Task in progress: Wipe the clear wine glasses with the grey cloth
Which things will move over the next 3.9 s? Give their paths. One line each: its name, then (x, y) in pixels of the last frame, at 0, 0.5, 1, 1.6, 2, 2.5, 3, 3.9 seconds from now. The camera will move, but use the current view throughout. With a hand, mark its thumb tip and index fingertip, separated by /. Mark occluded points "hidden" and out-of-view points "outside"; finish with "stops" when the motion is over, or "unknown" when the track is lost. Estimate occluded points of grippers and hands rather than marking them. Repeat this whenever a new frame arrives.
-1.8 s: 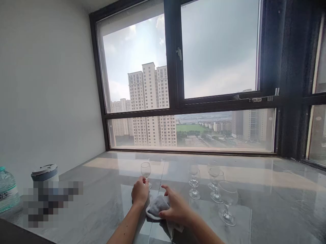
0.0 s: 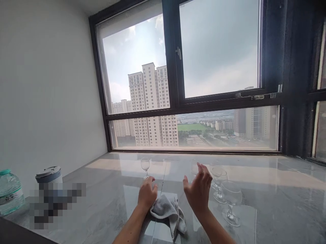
clear wine glass: (194, 181) (192, 178) (166, 184) (142, 175) stops
clear wine glass: (197, 172) (197, 172) (197, 172) (197, 172) (197, 172) (194, 172) (173, 176) (141, 189)
left hand: (154, 185)/(156, 182) (168, 193)/(167, 194) (170, 196)/(169, 200) (145, 184)/(145, 185) (141, 183)/(140, 182) (156, 186)/(155, 195) (167, 200)/(174, 191) (142, 193)/(146, 199)
right hand: (188, 175)/(197, 163) (189, 177)/(196, 167) (167, 191)/(171, 172) (190, 179)/(192, 169) (191, 177)/(205, 168) (188, 179)/(199, 170) (177, 177)/(176, 173) (178, 178)/(174, 180)

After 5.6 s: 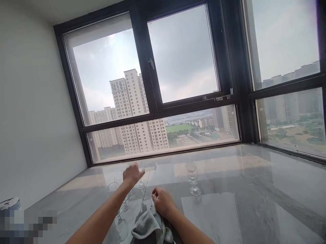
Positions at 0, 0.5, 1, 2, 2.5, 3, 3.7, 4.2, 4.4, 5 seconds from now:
grey cloth: (149, 227) (149, 227) (149, 227) (149, 227) (149, 227) (149, 227) (149, 227) (146, 221) (157, 202) (153, 183)
clear wine glass: (193, 179) (193, 179) (193, 179) (137, 181) (135, 183) stops
clear wine glass: (192, 170) (192, 170) (192, 170) (192, 170) (190, 170) (163, 173) (134, 196) (137, 194) (148, 175) (149, 177)
left hand: (143, 168)/(137, 166) (149, 167)/(143, 161) (196, 174)/(187, 170) (140, 171)/(132, 164) (192, 164)/(183, 152) (167, 167)/(160, 156) (133, 189)/(124, 181) (136, 193)/(133, 186) (147, 181)/(144, 173) unknown

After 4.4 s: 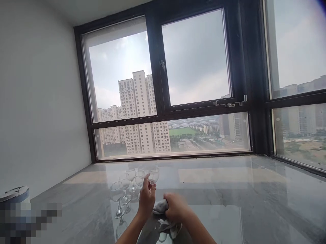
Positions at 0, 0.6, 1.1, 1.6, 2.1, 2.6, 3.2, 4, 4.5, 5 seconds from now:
grey cloth: (162, 208) (162, 188) (169, 179) (168, 180) (170, 191) (167, 193) (165, 183) (162, 205) (165, 210) (165, 210)
clear wine glass: (153, 178) (154, 179) (155, 181) (158, 182) (162, 185) (165, 187) (166, 188) (157, 181) (163, 184) (169, 185)
right hand: (170, 212)/(164, 204) (167, 192)/(166, 177) (173, 183)/(175, 167) (171, 181)/(174, 169) (170, 190)/(172, 181) (170, 187)/(176, 174) (172, 184)/(173, 173) (164, 194)/(166, 182) (160, 192)/(166, 179) (163, 184)/(172, 175)

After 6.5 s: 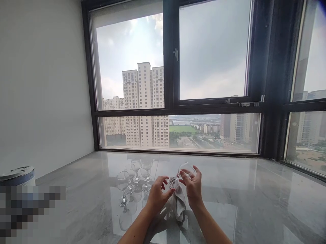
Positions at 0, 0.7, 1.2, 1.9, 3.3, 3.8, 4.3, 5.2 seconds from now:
grey cloth: (178, 202) (174, 203) (176, 204) (176, 207) (173, 199) (169, 197) (173, 179) (182, 178)
clear wine glass: (146, 176) (146, 176) (146, 176) (146, 176) hidden (156, 175) (169, 180) (171, 180)
clear wine glass: (182, 174) (184, 176) (184, 177) (184, 177) (200, 176) stops
left hand: (174, 188)/(170, 179) (171, 192)/(171, 182) (171, 191)/(170, 187) (175, 196)/(171, 188) unknown
right hand: (182, 170)/(193, 165) (184, 170)/(187, 167) (182, 170)/(188, 168) (182, 170)/(187, 168) (195, 172)/(205, 171) (173, 198)/(168, 183) (176, 181)/(176, 170) (181, 176)/(186, 171)

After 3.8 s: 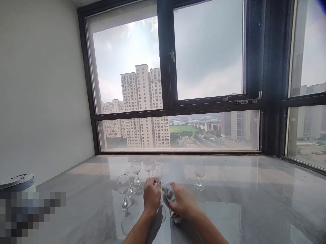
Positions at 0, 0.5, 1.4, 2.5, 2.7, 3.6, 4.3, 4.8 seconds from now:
grey cloth: (171, 199) (174, 180) (182, 178) (174, 182) (177, 176) (174, 200) stops
clear wine glass: (157, 176) (170, 181) (172, 181) (166, 185) (161, 176) (164, 176) (201, 178) (205, 178)
left hand: (158, 181)/(158, 181) (166, 190)/(168, 193) (166, 191)/(167, 194) (162, 189)/(165, 192) (160, 182)/(161, 186) (164, 184)/(166, 187) (155, 179)/(156, 181) (153, 180)/(153, 178)
right hand: (174, 200)/(169, 185) (177, 182)/(177, 171) (182, 177)/(187, 172) (178, 183)/(178, 169) (182, 177)/(184, 166) (168, 185)/(175, 173) (193, 169)/(210, 163) (198, 173)/(215, 169)

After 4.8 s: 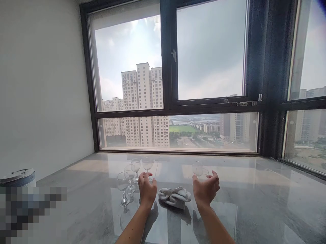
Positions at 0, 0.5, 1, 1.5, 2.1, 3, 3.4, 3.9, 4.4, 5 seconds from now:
grey cloth: (174, 197) (174, 197) (168, 198) (168, 198) (168, 198) (179, 178) (172, 181) (172, 181) (174, 188) (173, 185)
clear wine glass: (148, 166) (148, 166) (148, 166) (148, 167) (152, 169) (163, 173) (168, 181) (168, 181) (169, 184) (168, 181)
left hand: (152, 179)/(152, 176) (153, 181)/(153, 177) (156, 184)/(154, 176) (153, 184)/(154, 176) (156, 183)/(156, 178) (157, 182)/(161, 181) (164, 186)/(164, 191) (164, 189)/(164, 195) (166, 188)/(165, 196) (164, 185)/(162, 192)
right hand: (197, 173)/(213, 169) (188, 174)/(196, 164) (176, 201)/(173, 189) (175, 199)/(173, 190) (176, 199)/(173, 185) (181, 178)/(185, 167) (173, 184)/(174, 170) (174, 186)/(175, 170) (173, 192)/(177, 178) (174, 188)/(178, 175)

